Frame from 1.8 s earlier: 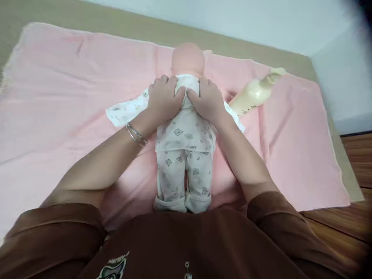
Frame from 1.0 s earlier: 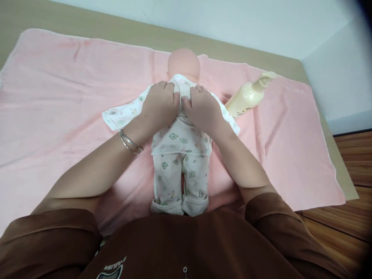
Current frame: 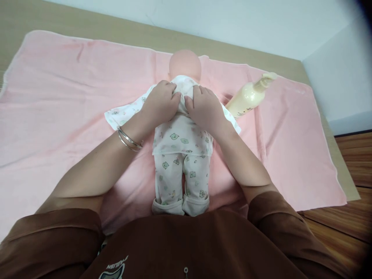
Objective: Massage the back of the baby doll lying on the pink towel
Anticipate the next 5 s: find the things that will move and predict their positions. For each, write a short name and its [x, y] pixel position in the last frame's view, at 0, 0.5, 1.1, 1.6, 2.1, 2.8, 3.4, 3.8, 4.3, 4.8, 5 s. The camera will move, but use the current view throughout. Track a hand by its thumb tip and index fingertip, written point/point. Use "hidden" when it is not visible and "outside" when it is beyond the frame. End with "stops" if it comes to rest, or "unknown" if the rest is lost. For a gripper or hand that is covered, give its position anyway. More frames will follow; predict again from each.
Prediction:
left hand: [175, 94]/[174, 100] [180, 91]/[177, 92] [176, 93]/[175, 92] [177, 90]/[176, 91] [177, 97]/[177, 95] [180, 103]/[183, 100] unknown
right hand: [186, 95]/[191, 95] [184, 91]/[193, 97] [184, 91]/[193, 94] [182, 90]/[193, 91] [186, 91]/[193, 92] [193, 92]/[195, 93] [192, 95]/[191, 101] [187, 100]/[192, 92] [190, 89]/[193, 95] [187, 94]/[191, 100] [186, 91]/[192, 96]

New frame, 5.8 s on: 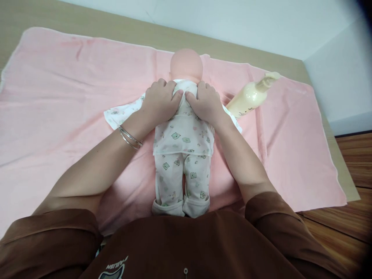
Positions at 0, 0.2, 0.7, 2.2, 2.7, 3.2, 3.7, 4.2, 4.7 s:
left hand: [179, 91]/[176, 92] [180, 97]/[178, 100] [178, 91]/[178, 96] [179, 91]/[176, 92] [178, 92]/[175, 90] [179, 95]/[178, 95] unknown
right hand: [187, 92]/[194, 93] [188, 92]/[194, 93] [189, 97]/[191, 100] [185, 90]/[194, 95] [184, 90]/[193, 93] [185, 91]/[194, 93] [187, 98]/[188, 99] [186, 95]/[192, 93] [188, 89]/[194, 94]

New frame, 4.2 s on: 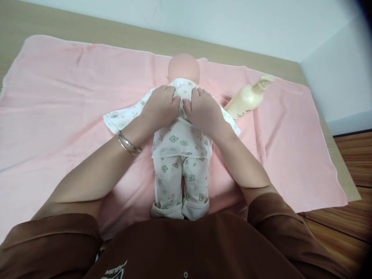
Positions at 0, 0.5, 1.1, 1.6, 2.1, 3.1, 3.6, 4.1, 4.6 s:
left hand: [175, 98]/[178, 103] [183, 101]/[183, 102] [175, 95]/[173, 95] [176, 95]/[173, 93] [179, 97]/[179, 98] [176, 98]/[177, 104] [183, 105]/[180, 91] [178, 97]/[176, 92] [184, 98]/[178, 91]
right hand: [184, 98]/[190, 96] [186, 92]/[192, 97] [185, 95]/[192, 98] [185, 95]/[192, 96] [184, 94]/[191, 96] [185, 101]/[189, 97] [191, 92]/[191, 93] [185, 102]/[184, 105] [188, 97]/[192, 97]

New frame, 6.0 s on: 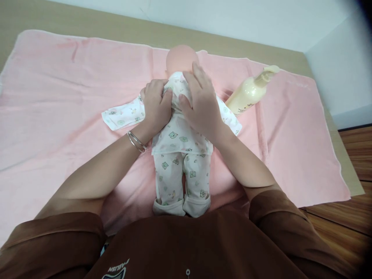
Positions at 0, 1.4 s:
right hand: [184, 96]/[183, 74] [179, 105]/[180, 84]

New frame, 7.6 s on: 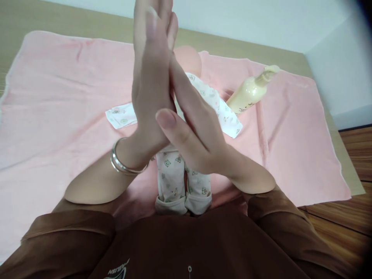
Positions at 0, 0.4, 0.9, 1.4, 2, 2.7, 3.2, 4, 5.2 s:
right hand: [156, 115]/[163, 84] [173, 86]/[174, 73] [183, 91]/[185, 81] [183, 101]/[186, 84] [181, 105]/[176, 86] [189, 91]/[188, 78] [188, 100]/[190, 83] [193, 87]/[193, 93] [184, 90]/[192, 91]

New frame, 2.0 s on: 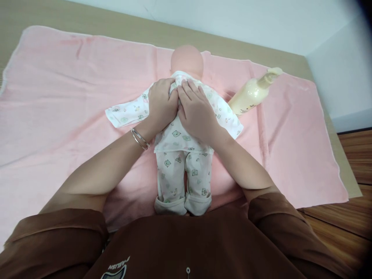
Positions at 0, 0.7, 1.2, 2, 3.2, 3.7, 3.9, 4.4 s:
right hand: [182, 105]/[178, 85] [190, 91]/[190, 78] [190, 100]/[192, 83] [195, 87]/[195, 93] [186, 90]/[194, 91] [187, 89]/[194, 91] [187, 90]/[194, 93] [193, 87]/[194, 95]

